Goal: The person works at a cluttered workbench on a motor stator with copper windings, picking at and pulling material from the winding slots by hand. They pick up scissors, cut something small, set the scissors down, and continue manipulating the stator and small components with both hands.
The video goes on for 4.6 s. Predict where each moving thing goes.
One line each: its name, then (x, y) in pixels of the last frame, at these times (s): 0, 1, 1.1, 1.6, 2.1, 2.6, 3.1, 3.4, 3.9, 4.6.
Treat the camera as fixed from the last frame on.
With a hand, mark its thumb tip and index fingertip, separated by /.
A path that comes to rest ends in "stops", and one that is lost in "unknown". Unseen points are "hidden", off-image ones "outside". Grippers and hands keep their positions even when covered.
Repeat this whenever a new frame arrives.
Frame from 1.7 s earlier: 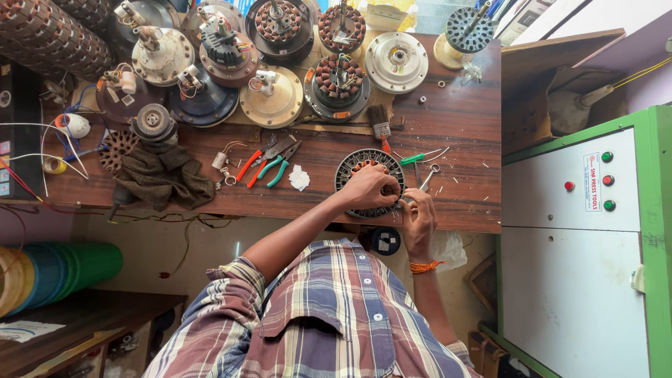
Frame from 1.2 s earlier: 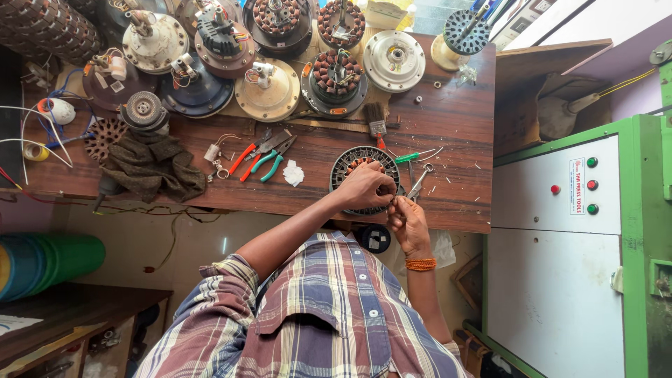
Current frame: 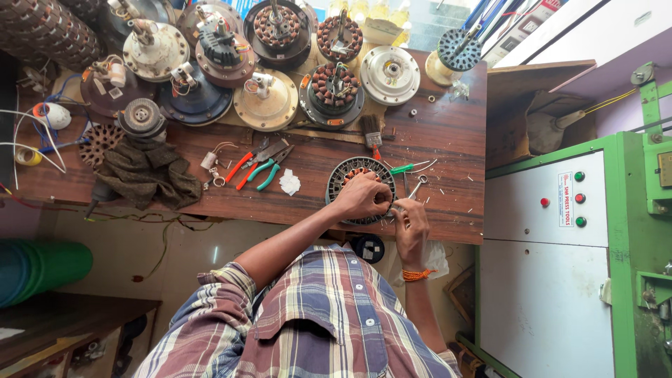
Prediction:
right hand: (392, 208)/(396, 201) (389, 206)/(392, 200) (389, 206)/(392, 201) (403, 200)/(391, 205) (390, 205)/(393, 199) (394, 203)/(385, 211) (388, 209)/(394, 200) (392, 205)/(394, 203) (395, 207)/(395, 199) (393, 203)/(386, 207)

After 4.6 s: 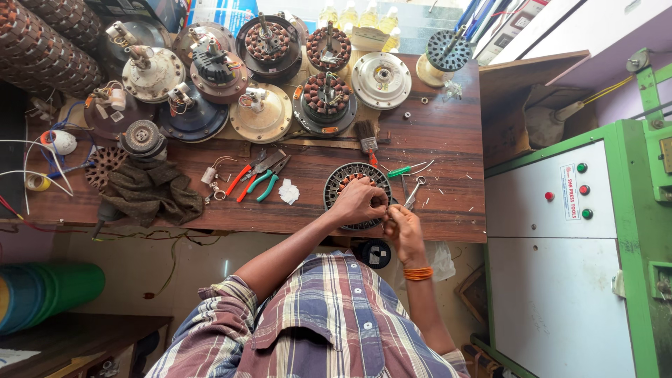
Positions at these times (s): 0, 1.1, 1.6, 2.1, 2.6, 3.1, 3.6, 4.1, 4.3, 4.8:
steel scissors: (411, 198) (411, 198) (411, 198) (411, 198) (411, 198) (411, 198) (411, 198) (425, 235) (417, 230) (400, 216)
left hand: (383, 209)/(382, 204) (384, 213)/(382, 209) (383, 212)/(383, 208) (383, 213)/(381, 209) (383, 216)/(380, 211) (379, 217)/(377, 215) stops
right hand: (394, 207)/(387, 210) (400, 209)/(395, 205) (391, 212)/(393, 207) (391, 213)/(394, 210) (397, 213)/(393, 217) (425, 233)/(425, 236) (411, 222)/(420, 205) (414, 250)/(415, 251) (396, 254)/(405, 241) (387, 255)/(394, 233)

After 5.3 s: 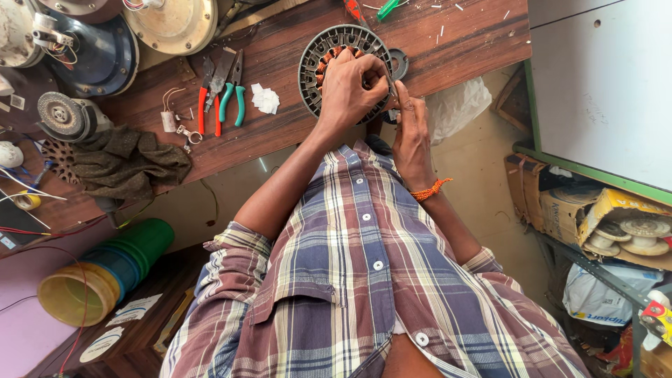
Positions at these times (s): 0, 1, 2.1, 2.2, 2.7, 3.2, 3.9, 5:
motor stator with copper windings: (345, 72) (336, 71) (336, 71) (336, 71) (336, 71) (336, 71) (336, 71) (318, 63)
steel scissors: (394, 89) (439, 59) (430, 46) (427, 48) (432, 44) stops
left hand: (385, 80)/(381, 77) (255, 122)/(258, 122) (352, 211)/(365, 209) (348, 209)/(360, 208) (333, 208)/(340, 205) (288, 195)/(289, 190) (268, 164)/(272, 161) (346, 112)/(287, 27)
right hand: (404, 119)/(402, 79) (442, 55)/(442, 41) outside outside outside (437, 22)/(429, 14) (409, 123)/(406, 118) (435, 94)/(424, 92)

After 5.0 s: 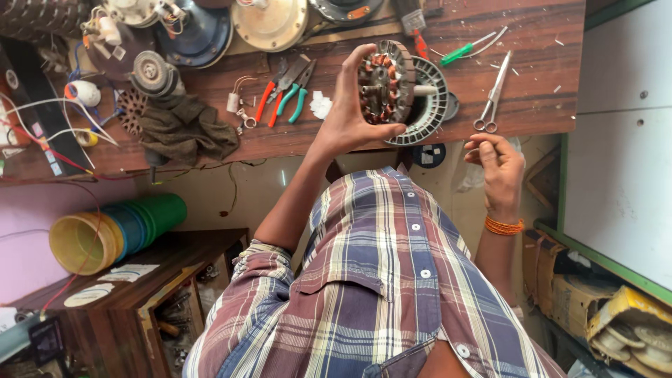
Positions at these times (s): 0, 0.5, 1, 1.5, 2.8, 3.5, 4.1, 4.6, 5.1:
motor stator with copper windings: (386, 86) (455, 115) (488, 75) (447, 75) (433, 97) stops
small white insulation paper piece: hidden hidden hidden hidden hidden (362, 143) (398, 160) (396, 167) (402, 159)
left hand: (402, 133)/(371, 48) (449, 178)/(429, 85) (318, 128)/(314, 120) (360, 126)/(343, 108) (389, 102)/(374, 69) (366, 154)/(364, 132) (393, 165)/(393, 160) (397, 171)/(397, 161) (395, 163)/(399, 155)
right hand: (483, 143)/(472, 139) (517, 120)/(489, 107) (500, 73)/(499, 69) (453, 70)/(458, 67) (497, 145)/(485, 148) (478, 161)/(471, 164) (401, 169)/(403, 161) (399, 168)/(401, 165) (406, 163)/(409, 159)

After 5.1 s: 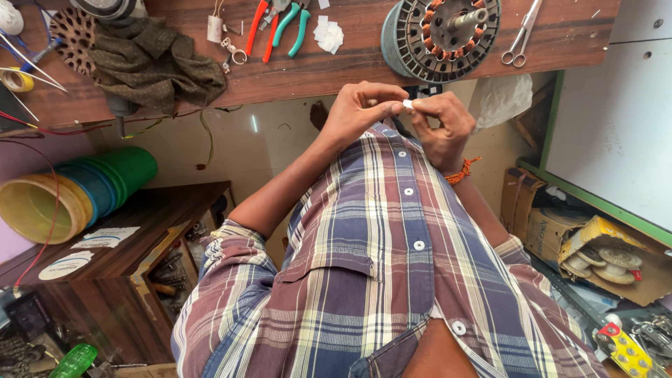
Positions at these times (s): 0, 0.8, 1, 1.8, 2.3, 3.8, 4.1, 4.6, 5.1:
motor stator with copper windings: (448, 25) (448, 25) (448, 25) (448, 25) (446, 28) (439, 37) stops
small white insulation paper piece: (407, 104) (404, 109) (396, 111) (414, 93) (494, 105) (452, 57) (449, 70) (460, 62) hidden
left hand: (399, 109)/(403, 100) (398, 115)/(398, 106) (391, 111)/(391, 102) (410, 100)/(410, 87) (458, 28)/outside (398, 77)/(413, 63) (380, 73)/(389, 59) (443, 96)/(446, 64) (438, 82)/(441, 67)
right hand: (412, 108)/(417, 104) (404, 116)/(407, 110) (400, 119)/(403, 108) (418, 93)/(419, 88) (499, 103)/(500, 100) (459, 58)/(464, 58) (455, 68)/(460, 67) (455, 69)/(462, 71) (449, 70)/(456, 71)

